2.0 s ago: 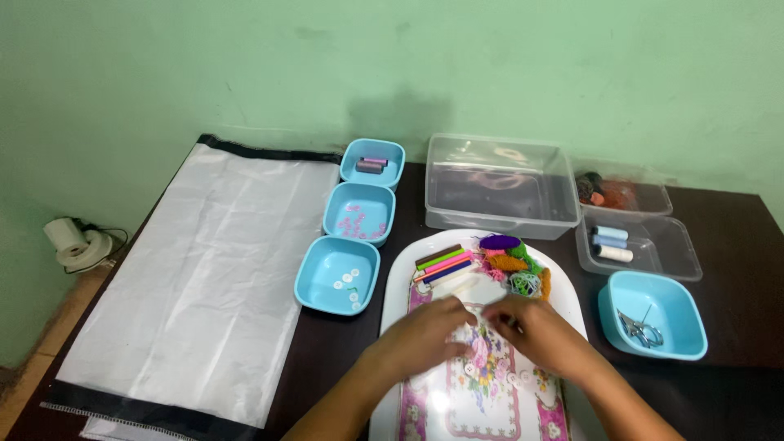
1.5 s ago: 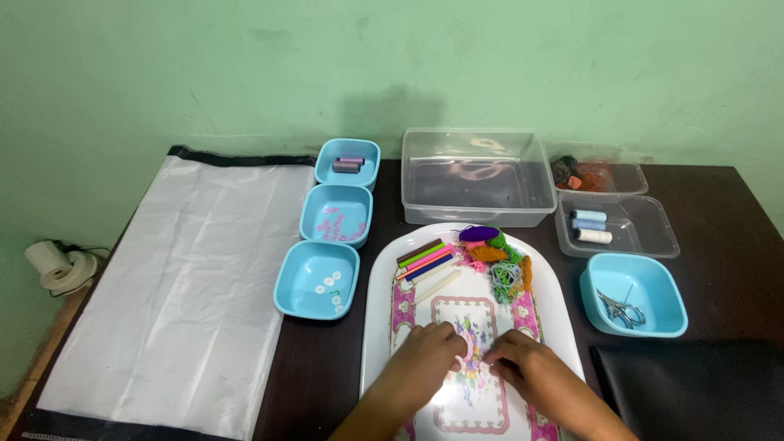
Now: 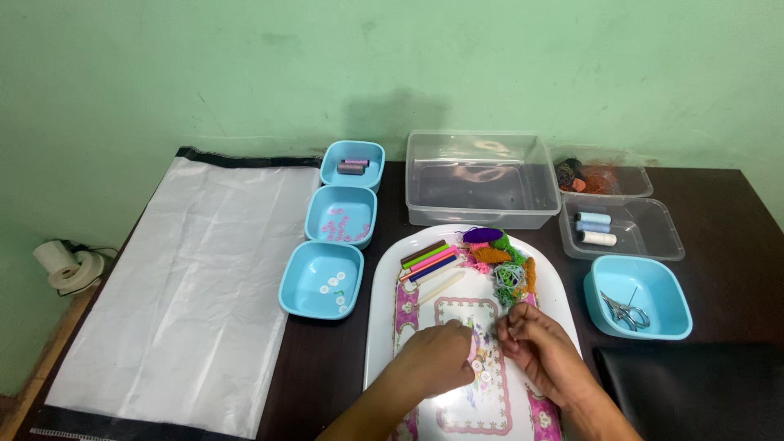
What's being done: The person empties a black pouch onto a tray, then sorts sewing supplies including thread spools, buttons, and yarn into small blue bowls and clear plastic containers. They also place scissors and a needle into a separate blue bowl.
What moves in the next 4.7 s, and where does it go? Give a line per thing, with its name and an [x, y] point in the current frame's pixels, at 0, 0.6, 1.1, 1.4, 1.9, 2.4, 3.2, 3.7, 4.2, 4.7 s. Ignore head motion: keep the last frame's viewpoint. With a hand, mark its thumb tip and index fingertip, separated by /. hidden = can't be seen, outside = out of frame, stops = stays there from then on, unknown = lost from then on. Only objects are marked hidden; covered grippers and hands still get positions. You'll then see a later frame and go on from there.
handful of white buttons: [481, 372] [492, 350] [499, 333] [504, 324] [515, 323] [433, 315] [374, 275] [325, 264] [308, 263] [296, 243]
pink button: hidden hidden hidden hidden hidden [439, 312] [377, 277] [331, 252] [316, 248] [300, 231]
pink button: hidden hidden hidden hidden [520, 337] [499, 317] [371, 283] [350, 266] [328, 249] hidden
left hand: [463, 369]/[457, 354] [442, 306]/[440, 322] [476, 335]/[463, 348] [489, 372]/[486, 357] [487, 374]/[482, 362] [417, 289]/[451, 292] [335, 255]/[377, 229] [261, 265]/[326, 220] [251, 262]/[306, 216] [233, 243]/[293, 204]
right hand: [508, 334]/[506, 327] [471, 378]/[474, 365] [495, 353]/[492, 338] [513, 325]/[502, 323] [524, 324]/[513, 322] [506, 282]/[484, 295] [387, 272]/[378, 257] [332, 276]/[329, 263] [337, 245]/[327, 251] [340, 213]/[340, 208]

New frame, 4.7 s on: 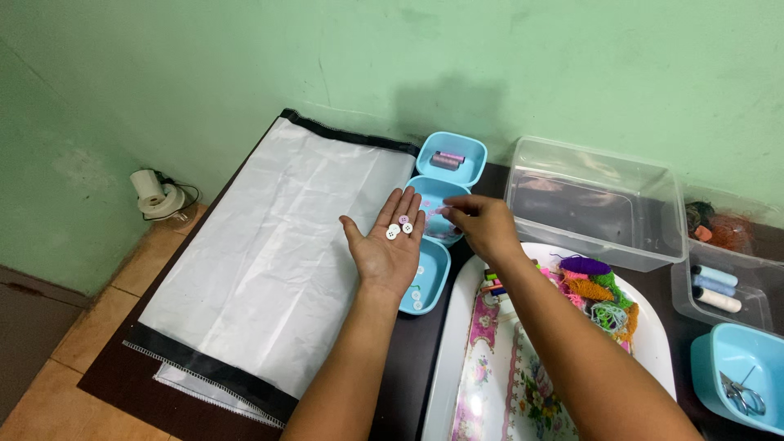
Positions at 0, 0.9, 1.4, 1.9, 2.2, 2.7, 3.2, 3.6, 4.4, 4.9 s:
purple yarn bundle: [586, 266] [586, 266] [586, 266] [586, 266] [586, 266] [586, 266] [576, 263] [580, 266] [561, 310] [561, 311]
white stick: [528, 309] [528, 309] [528, 309] [528, 309] [528, 309] [533, 304] [539, 297] [534, 297] [531, 294] [540, 308]
handful of white buttons: [396, 230] [388, 238] [394, 243] [417, 286] [417, 286] [417, 286] [417, 286] [417, 286] hidden hidden
left hand: [339, 216]/[401, 189] [331, 214]/[396, 200] [358, 209]/[409, 198] [420, 215]/[434, 199] [520, 265]/[519, 250] [537, 311]/[537, 303] [559, 301]/[544, 283] [552, 302]/[541, 287] [562, 314]/[548, 275] [568, 325]/[556, 284]
right hand: [445, 210]/[445, 204] [464, 198]/[461, 190] [481, 204]/[476, 200] [515, 214]/[511, 205] [573, 248]/[570, 239] [629, 297]/[634, 284] [580, 306]/[578, 286] [570, 302]/[570, 279] [589, 327]/[590, 317] [580, 325]/[579, 314]

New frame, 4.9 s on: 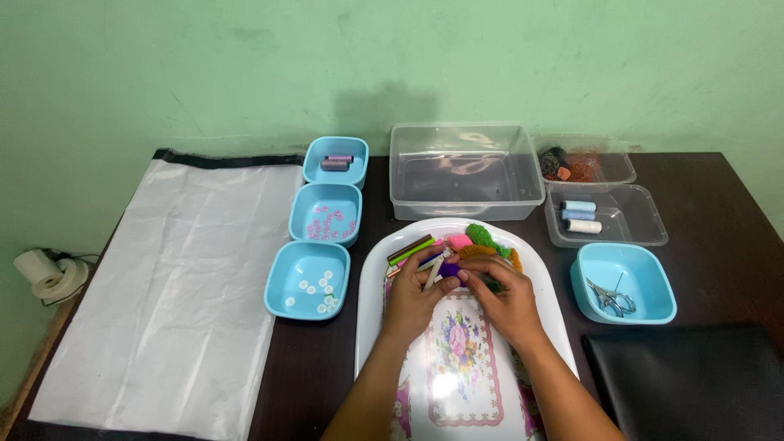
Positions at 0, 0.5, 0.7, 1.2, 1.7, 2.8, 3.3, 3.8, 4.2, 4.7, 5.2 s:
purple yarn bundle: [450, 269] [447, 303] [445, 303] [446, 303] [479, 333] [481, 368] [481, 368] [481, 368] [481, 368] [467, 336] [462, 331]
white stick: [434, 272] [426, 265] [422, 270] [413, 266] [458, 308] [397, 268] [400, 267] [431, 251] [450, 286] [429, 265] [431, 262]
left hand: [457, 280]/[443, 247] [444, 269]/[439, 256] [446, 274]/[438, 266] [433, 260]/[448, 275] [484, 347]/[471, 320] [433, 262]/[421, 253] [439, 261]/[427, 256] [428, 258]/[439, 260] [447, 275]/[451, 264] [415, 254]/[418, 243] [423, 255]/[418, 244]
right hand: [464, 277]/[463, 267] [467, 274]/[462, 274] [457, 285]/[452, 287] [471, 283]/[466, 287] [490, 261]/[484, 264] [453, 284]/[448, 278] [454, 282]/[449, 275] [457, 289]/[455, 283] [458, 283]/[456, 272] [439, 296]/[435, 289] [431, 307]/[427, 300]

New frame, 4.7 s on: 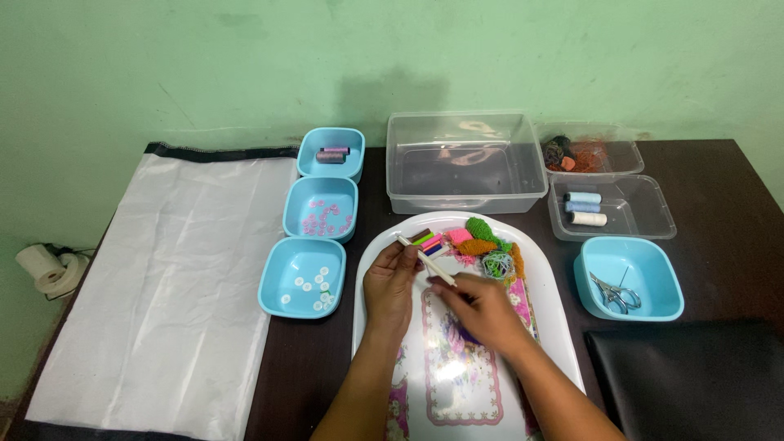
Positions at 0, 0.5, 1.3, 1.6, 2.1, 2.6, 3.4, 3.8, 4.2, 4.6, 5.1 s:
purple yarn bundle: [467, 333] [462, 328] [454, 321] [455, 305] [450, 294] [445, 287] [455, 289] [448, 286] [451, 283] [449, 295] [459, 294]
white stick: [428, 261] [430, 257] [427, 256] [440, 265] [430, 258] [433, 254] [430, 257] [438, 264] [430, 256] [454, 278] [455, 284]
left hand: [412, 249]/[416, 237] [421, 250]/[416, 238] [420, 252]/[415, 236] [423, 254]/[425, 238] [416, 250]/[418, 233] [420, 249]/[415, 231] [412, 249]/[403, 228] [428, 255]/[417, 229] [420, 251]/[408, 229] [436, 262]/[432, 235] [442, 267]/[440, 239]
right hand: [438, 293]/[434, 285] [430, 304]/[426, 297] [451, 289]/[444, 283] [457, 283]/[448, 270] [499, 259]/[484, 263] [466, 287]/[456, 289] [477, 268]/[468, 265] [465, 282]/[461, 281] [438, 310]/[432, 308] [457, 291]/[448, 276] [469, 275]/[463, 270]

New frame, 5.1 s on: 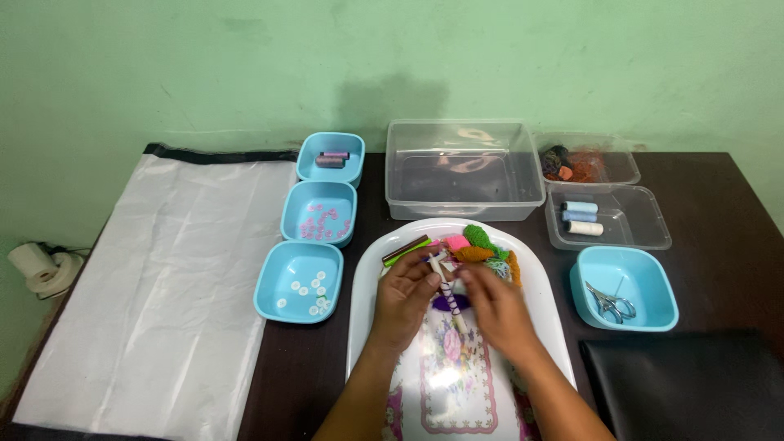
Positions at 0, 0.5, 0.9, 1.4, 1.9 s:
purple yarn bundle: [451, 301] [453, 282] [449, 282] [459, 272] [449, 283]
white stick: [447, 292] [440, 283] [431, 268] [457, 297] [437, 274]
left hand: [434, 275]/[433, 247] [432, 278]/[428, 252] [415, 265]/[406, 246] [437, 283]/[439, 260] [429, 274]/[427, 258]
right hand: [460, 283]/[454, 278] [461, 281]/[457, 278] [420, 313]/[420, 311] [460, 280]/[456, 280] [455, 285]/[455, 281]

